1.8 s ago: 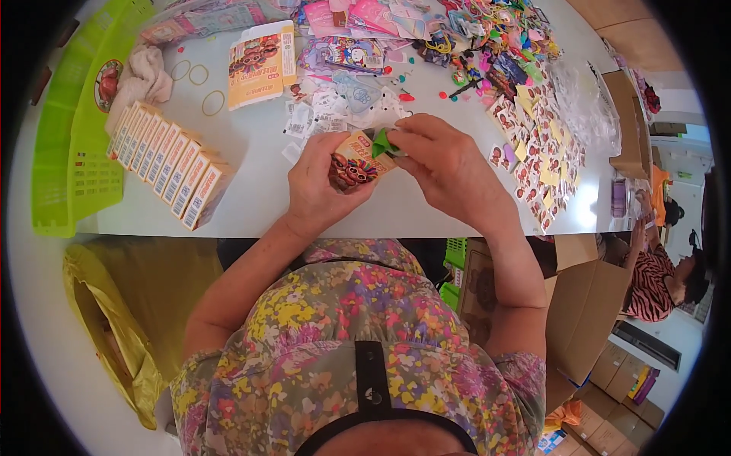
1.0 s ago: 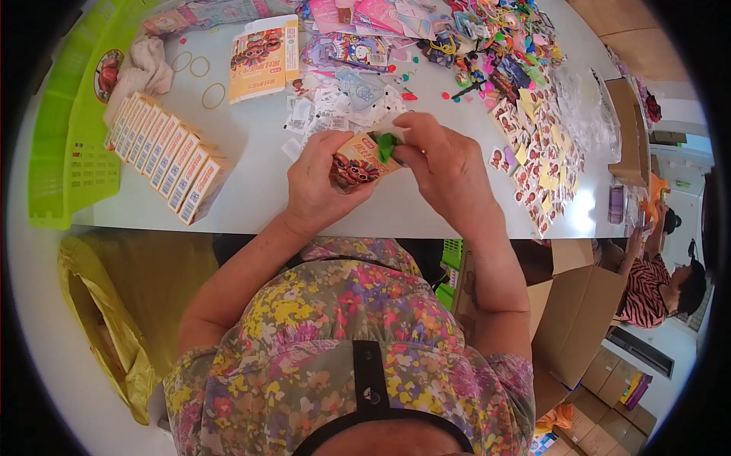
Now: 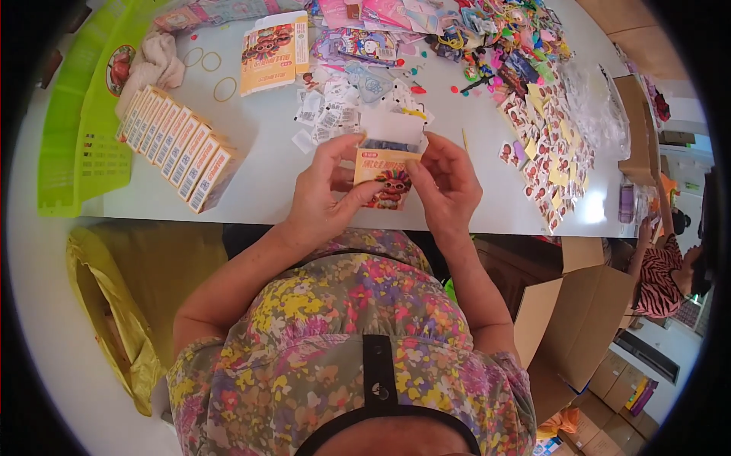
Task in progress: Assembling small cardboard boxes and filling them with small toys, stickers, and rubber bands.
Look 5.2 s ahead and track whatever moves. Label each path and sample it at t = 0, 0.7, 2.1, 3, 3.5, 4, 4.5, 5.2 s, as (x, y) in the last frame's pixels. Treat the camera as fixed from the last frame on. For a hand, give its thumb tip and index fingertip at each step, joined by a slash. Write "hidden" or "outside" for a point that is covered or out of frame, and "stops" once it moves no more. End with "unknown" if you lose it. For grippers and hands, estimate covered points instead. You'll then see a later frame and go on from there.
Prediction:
small orange printed cardboard box: (385, 173) (373, 213) (236, 173) (225, 186) stops
small orange printed cardboard box: (272, 56) (272, 56) (272, 56) (352, 161) (390, 178) (388, 196) (382, 214) (382, 224)
left hand: (376, 185)/(357, 136) (370, 188)/(364, 177) (238, 192)/(221, 168) (359, 185)/(373, 136) (411, 193)/(408, 167) (384, 194)/(372, 141) (381, 177)/(378, 168) (372, 200)/(383, 193)
right hand: (411, 164)/(422, 140) (398, 197)/(393, 188) (275, 150)/(267, 124) (384, 166)/(384, 154) (407, 169)/(407, 155) (414, 179)/(417, 158) (409, 183)/(406, 175) (414, 205)/(408, 200)

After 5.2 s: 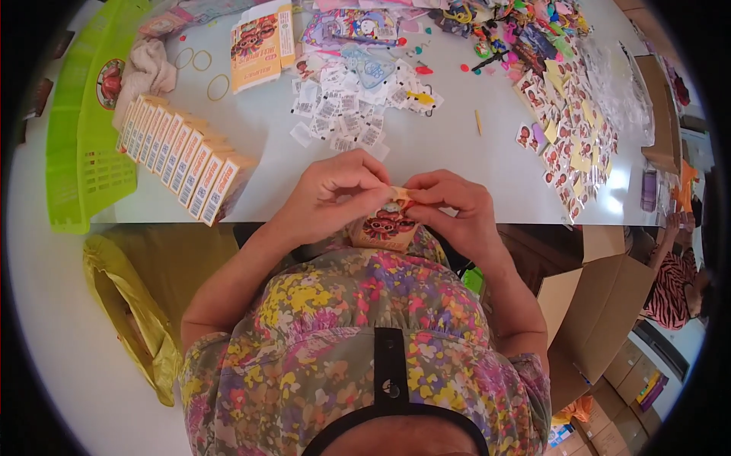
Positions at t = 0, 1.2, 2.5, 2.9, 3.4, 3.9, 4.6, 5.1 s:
small orange printed cardboard box: (385, 221) (362, 143) (390, 155) (391, 154) (385, 155) (380, 157) (394, 185) (396, 179)
light blue card packet: (368, 66) (429, 124) (403, 148) (410, 146) (401, 148) (393, 149) (412, 180) (414, 173)
small green and orange toy: hidden hidden (477, 45) (489, 43) (415, 138) hidden hidden hidden
small cartoon sticker: hidden hidden hidden hidden hidden hidden (450, 84) (393, 89)
left hand: (375, 196)/(386, 187) (377, 165)/(356, 107) (391, 183)/(375, 125) (400, 182)/(380, 123) (396, 176)/(380, 131) (381, 177)/(361, 129) (392, 207)/(388, 153) (399, 204)/(389, 150)
right hand: (420, 199)/(414, 193) (449, 122)/(440, 106) (486, 47)/(485, 45) (486, 56)/(487, 49) (427, 153)/(426, 139) (514, 115)/(521, 106) (462, 88)/(466, 85) (401, 101)/(401, 97)

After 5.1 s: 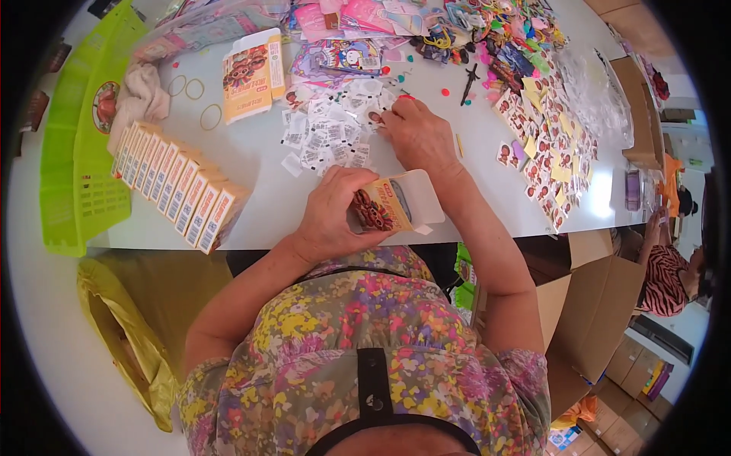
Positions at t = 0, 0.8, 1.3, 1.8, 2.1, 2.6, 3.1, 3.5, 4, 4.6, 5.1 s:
small orange printed cardboard box: (384, 205) (372, 178) (360, 176) (388, 203) (377, 233) (380, 232) (373, 235) (342, 227) (234, 192) (235, 212) (235, 212)
small white barcode sachet: (375, 123) (408, 149) hidden hidden hidden hidden hidden hidden hidden hidden hidden
small orange printed cardboard box: (250, 78) (250, 78) (250, 78) (250, 78) (250, 78) (250, 78) (250, 78) (250, 78) (250, 81) (296, 68) (360, 205)
left hand: (387, 228)/(376, 178) (378, 193)/(356, 150) (379, 194)/(344, 150) (375, 208)/(361, 162) (368, 219)/(367, 194) (376, 199)/(372, 190) (370, 231)/(366, 222) (350, 245)/(343, 239) (259, 227)/(259, 213) (310, 267)/(309, 247) (383, 223)/(390, 171)
right hand: (385, 129)/(385, 125) (429, 166)/(427, 162) (396, 184)/(391, 169) (415, 179)/(426, 157) (401, 204)/(400, 193) (401, 205)/(398, 198) (403, 226)/(396, 218) (373, 220)/(363, 203) (265, 114)/(258, 86) (345, 94)/(338, 83) (403, 194)/(406, 160)

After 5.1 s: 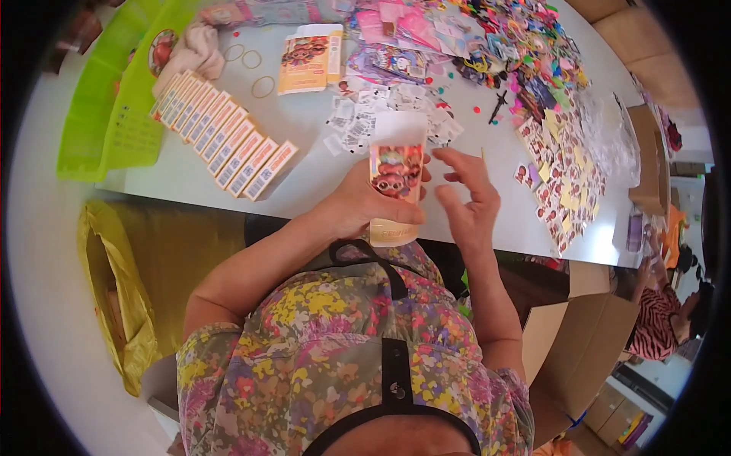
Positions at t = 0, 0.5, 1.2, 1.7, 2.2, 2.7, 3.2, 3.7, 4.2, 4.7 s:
small orange printed cardboard box: (396, 185) (368, 188) (378, 170) (406, 197) (410, 218) (415, 220) (433, 192) (389, 142) (403, 147) (399, 145)
pale pink card packet: hidden hidden hidden hidden hidden hidden hidden (429, 32) (412, 43) hidden
left hand: (417, 202)/(426, 162) (363, 188)/(372, 172) (369, 172)/(370, 149) (393, 195)/(383, 145) (397, 188)/(401, 170) (408, 187)/(408, 179) (399, 206)/(409, 160) (400, 178)/(373, 107) (401, 181)/(388, 117) (407, 172)/(386, 111)
right hand: (435, 184)/(442, 154) (403, 166)/(402, 160) (408, 137)/(397, 107) (414, 180)/(420, 163) (425, 199)/(425, 191) (432, 203)/(432, 198) (454, 192)/(452, 187) (428, 45)/(433, 35) (416, 34)/(416, 26) (449, 4)/(455, 12)

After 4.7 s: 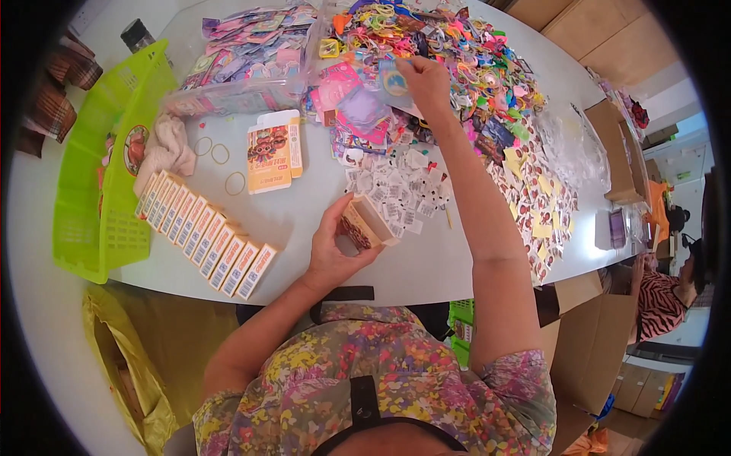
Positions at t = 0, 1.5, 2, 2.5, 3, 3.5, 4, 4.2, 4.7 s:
small orange printed cardboard box: (364, 225) (362, 236) (378, 232) (369, 230) (373, 228) (375, 224) stops
blue picture card packet: (395, 84) (368, 230) (387, 227) (377, 224) (380, 221) (383, 217) stops
small cartoon sticker: hidden hidden hidden hidden hidden (554, 188) (538, 196) (533, 193) (430, 191)
left hand: (377, 245)/(348, 194) (374, 257)/(357, 209) (384, 253)/(368, 207) (380, 251)/(361, 205) (383, 249)/(365, 203) (384, 247)/(365, 200) (387, 249)/(368, 202) (385, 248)/(366, 201) (386, 247)/(363, 198)
right hand: (393, 66)/(401, 71) (487, 206)/(492, 189) (545, 187)/(544, 186) (546, 186)/(546, 185) (563, 192)/(564, 188) (556, 191)/(559, 189) (543, 202)/(537, 197) (541, 203)/(535, 195) (431, 203)/(428, 188)

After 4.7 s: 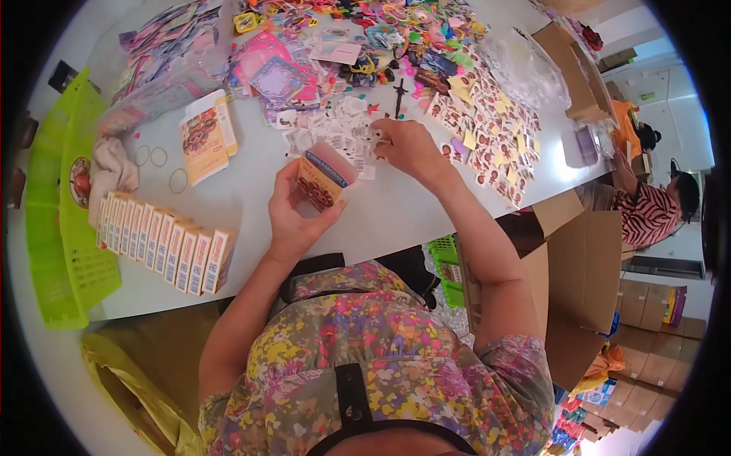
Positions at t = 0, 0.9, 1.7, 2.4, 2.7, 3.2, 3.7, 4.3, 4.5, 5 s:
blue picture card packet: (328, 169) (338, 170) (340, 168) (325, 173) (326, 185) (326, 184) (326, 177) (323, 176) (323, 177) (328, 173)
small white barcode sachet: (371, 139) (382, 128) hidden hidden hidden hidden hidden hidden hidden hidden
small toy in clear wrapper: hidden hidden hidden hidden hidden (398, 28) (405, 39) (408, 60) stops
right hand: (381, 148)/(375, 134) (387, 132)/(387, 134) (354, 174)/(339, 159) (338, 165)/(333, 155) (347, 135)/(341, 121) (400, 35)/(402, 35) (414, 34)/(416, 42) (414, 55)/(410, 52) (417, 59)/(414, 56) (423, 50)/(419, 49)

